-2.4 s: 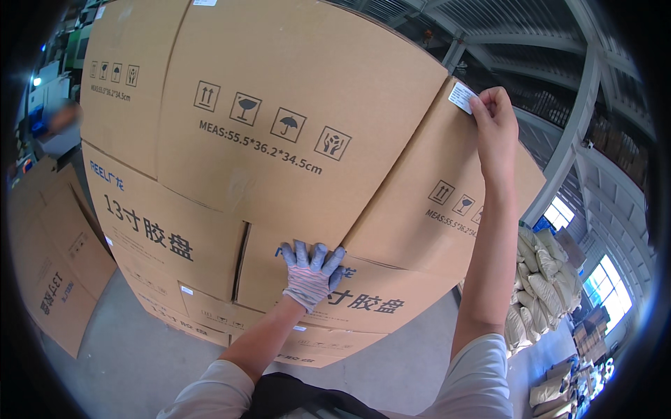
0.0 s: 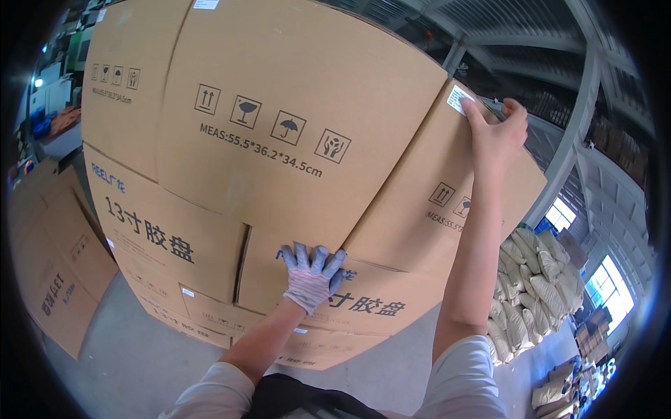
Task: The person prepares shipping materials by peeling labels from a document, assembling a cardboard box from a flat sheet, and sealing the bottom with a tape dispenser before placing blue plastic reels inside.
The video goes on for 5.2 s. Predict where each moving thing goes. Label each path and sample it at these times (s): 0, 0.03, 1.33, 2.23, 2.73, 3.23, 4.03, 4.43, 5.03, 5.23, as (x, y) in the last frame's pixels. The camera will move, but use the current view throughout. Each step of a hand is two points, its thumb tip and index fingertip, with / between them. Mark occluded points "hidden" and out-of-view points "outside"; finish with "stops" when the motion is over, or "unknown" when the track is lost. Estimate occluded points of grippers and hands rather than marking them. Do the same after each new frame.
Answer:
brown cardboard box: (61, 274) (61, 274) (61, 274) (61, 274) (61, 274) (61, 274) (56, 265) (57, 265) (66, 229) (81, 210)
left hand: (341, 272)/(341, 252) (341, 272)/(342, 252) (193, 405)/(182, 392) outside unknown
right hand: (467, 101)/(496, 104) (468, 101)/(501, 105) (500, 146)/(513, 132) (349, 379)/(352, 369) (217, 346)/(218, 346) (154, 329)/(156, 329) (103, 257)/(109, 260) (92, 236)/(97, 239) (111, 194)/(115, 200) (116, 156)/(129, 166)

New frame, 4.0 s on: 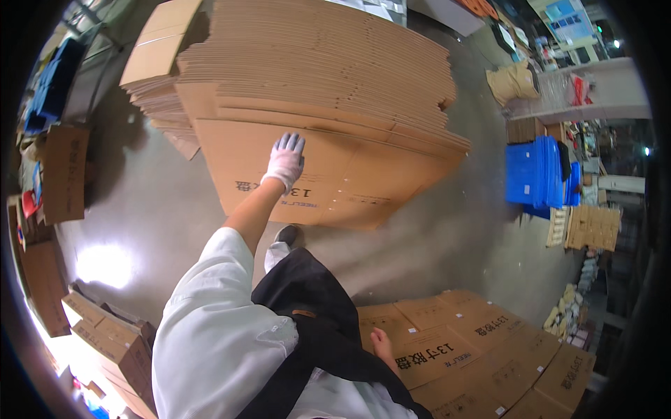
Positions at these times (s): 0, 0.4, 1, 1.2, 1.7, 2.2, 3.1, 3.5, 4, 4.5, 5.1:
brown cardboard box: (309, 176) (314, 176) (385, 210) (425, 205) (468, 179) (479, 142) (473, 53) (450, 36) (442, 53) (447, 33) (444, 35)
left hand: (301, 157)/(301, 138) (309, 151)/(309, 136) (413, 249)/(406, 234) (478, 248)/(475, 235) (520, 202)/(516, 183) (533, 137)/(522, 134) (467, 78)/(454, 75) (446, 27)/(437, 23) (449, 42)/(437, 40) (449, 26)/(441, 25) (430, 18)/(423, 18)
right hand: (369, 334)/(371, 329) (386, 319)/(386, 312) (450, 257)/(445, 254) (499, 230)/(490, 240) (526, 179)/(525, 176) (512, 121)/(507, 110) (515, 56)/(509, 43) (492, 39)/(488, 29) (470, 50)/(462, 46) (479, 31)/(473, 30) (464, 30)/(457, 22)

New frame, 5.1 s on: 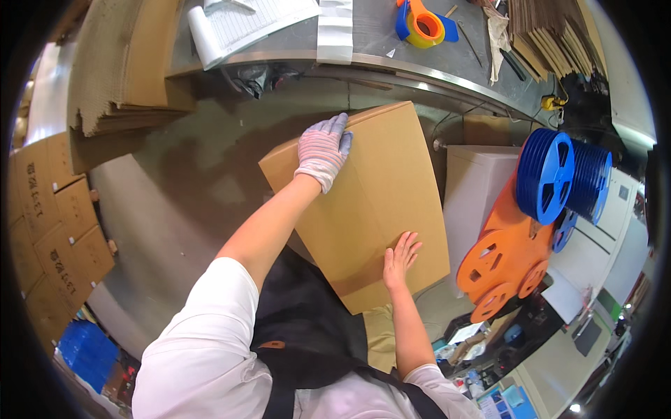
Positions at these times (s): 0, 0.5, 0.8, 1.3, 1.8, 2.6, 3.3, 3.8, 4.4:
brown cardboard box: (367, 204) (362, 193) (358, 189) (361, 197) (360, 198) (360, 198) (362, 198) (372, 200) (371, 226)
orange and blue tape dispenser: (419, 25) (419, 25) (421, 20) (398, 203) (383, 206) (373, 190) (378, 199) (364, 202) (413, 339)
left hand: (349, 137)/(343, 118) (358, 140)/(352, 121) (357, 139)/(351, 120) (355, 135)/(349, 117) (345, 140)/(356, 161) (359, 150)/(356, 150) (335, 121)/(328, 115) (354, 128)/(356, 105) (342, 106)/(346, 84)
right hand: (386, 249)/(407, 234) (413, 53)/(437, 40) (412, 33)/(428, 34) (425, 209)/(407, 202) (399, 223)/(389, 214) (373, 215)/(384, 206) (375, 218)/(385, 212) (368, 224)/(376, 215) (412, 351)/(419, 346)

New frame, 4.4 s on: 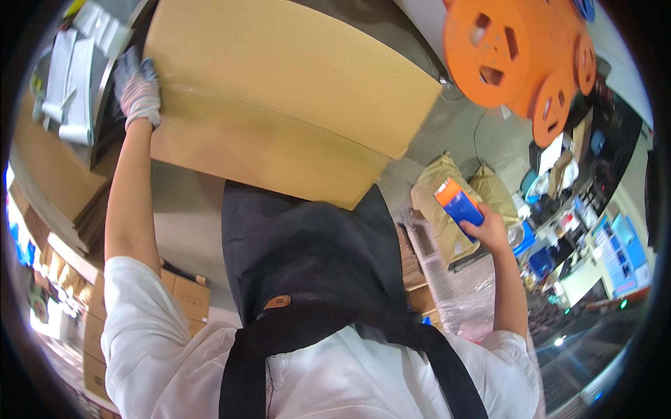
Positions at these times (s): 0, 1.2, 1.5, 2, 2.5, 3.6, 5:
brown cardboard box: (283, 105) (273, 89) (277, 91) (251, 150) (263, 260) (160, 46) (258, 37)
orange and blue tape dispenser: (459, 206) (435, 138) (442, 140) hidden hidden outside outside
left hand: (147, 59)/(134, 46) (341, 128)/(356, 111) (167, 58)/(161, 57) (146, 135)/(173, 130) (88, 334)/(78, 300) (135, 178)/(144, 169) (185, 97)/(175, 92)
right hand: (463, 225)/(473, 212) (417, 138)/(413, 146) (429, 137)/(421, 144) (383, 204)/(381, 195) (402, 348)/(409, 330) (95, 25)/outside (359, 128)/(360, 135)

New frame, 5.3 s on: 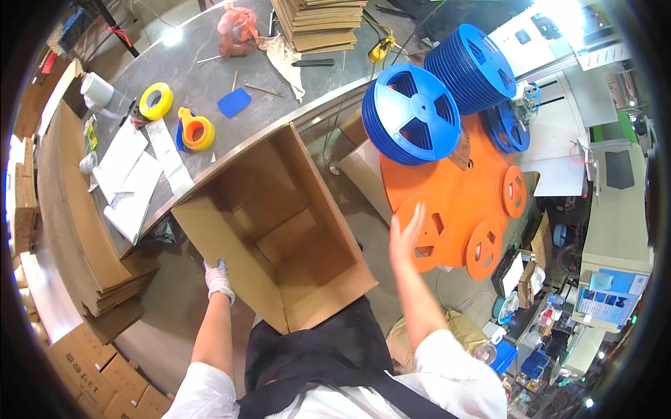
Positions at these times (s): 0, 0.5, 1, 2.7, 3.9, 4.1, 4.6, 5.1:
brown cardboard box: (275, 230) (270, 237) (274, 237) outside stops
stack of blue plastic reels: (411, 115) (416, 117) (458, 216) (485, 289) (489, 301) (483, 306) (473, 316) (449, 317)
blue plastic reel: hidden hidden hidden (332, 318) (232, 340) (261, 316) (300, 306) (319, 315)
left hand: (222, 259)/(208, 253) (279, 330)/(250, 331) (296, 299)/(274, 288) (311, 385)/(309, 372) (332, 358)/(317, 350) (349, 355)/(356, 354) (369, 352)/(381, 345) (370, 367)/(386, 367)
right hand: (395, 220)/(421, 204) (391, 171)/(393, 149) (537, 211)/(520, 207) (544, 267)/(518, 275) (571, 312)/(555, 321) (570, 310)/(555, 320) (570, 307)/(551, 319) (568, 283)/(541, 305)

